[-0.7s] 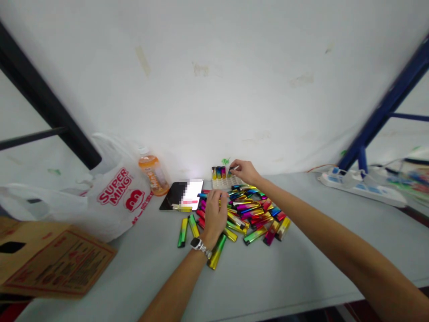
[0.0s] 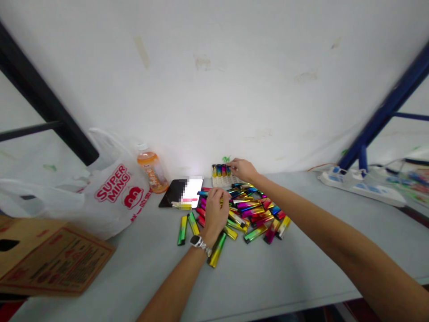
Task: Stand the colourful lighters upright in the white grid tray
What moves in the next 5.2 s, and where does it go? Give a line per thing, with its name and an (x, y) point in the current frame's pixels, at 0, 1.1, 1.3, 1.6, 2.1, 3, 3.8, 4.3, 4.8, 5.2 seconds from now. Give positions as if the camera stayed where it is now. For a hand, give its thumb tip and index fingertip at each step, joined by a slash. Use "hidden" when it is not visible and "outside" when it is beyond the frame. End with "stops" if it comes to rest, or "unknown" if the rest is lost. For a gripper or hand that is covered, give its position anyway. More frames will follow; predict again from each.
gold gradient metallic lighter: hidden hidden (245, 181) (244, 183) (236, 192) (236, 201) stops
left hand: (226, 192)/(230, 198) (234, 191)/(237, 198) (232, 189)/(234, 193) (226, 186)/(231, 186) (225, 185)/(234, 204) (228, 195)/(234, 206) stops
right hand: (231, 169)/(226, 166) (247, 190)/(245, 185) (240, 184)/(239, 182) (236, 187)/(235, 184) (240, 196)/(237, 189) (239, 202)/(238, 209) (239, 203)/(240, 212) (239, 203)/(240, 212) (237, 204)/(235, 198) (239, 203)/(239, 198)

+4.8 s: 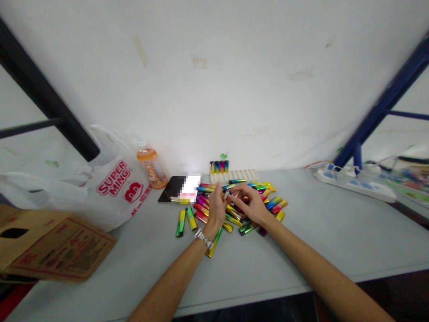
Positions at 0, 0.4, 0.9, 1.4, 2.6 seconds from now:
gold gradient metallic lighter: (230, 195) (232, 196) (238, 165) (231, 166) (231, 166)
right hand: (231, 198)/(230, 193) (233, 197)/(233, 192) (239, 165)/(239, 162) (233, 165)/(230, 164) (241, 174)/(234, 163)

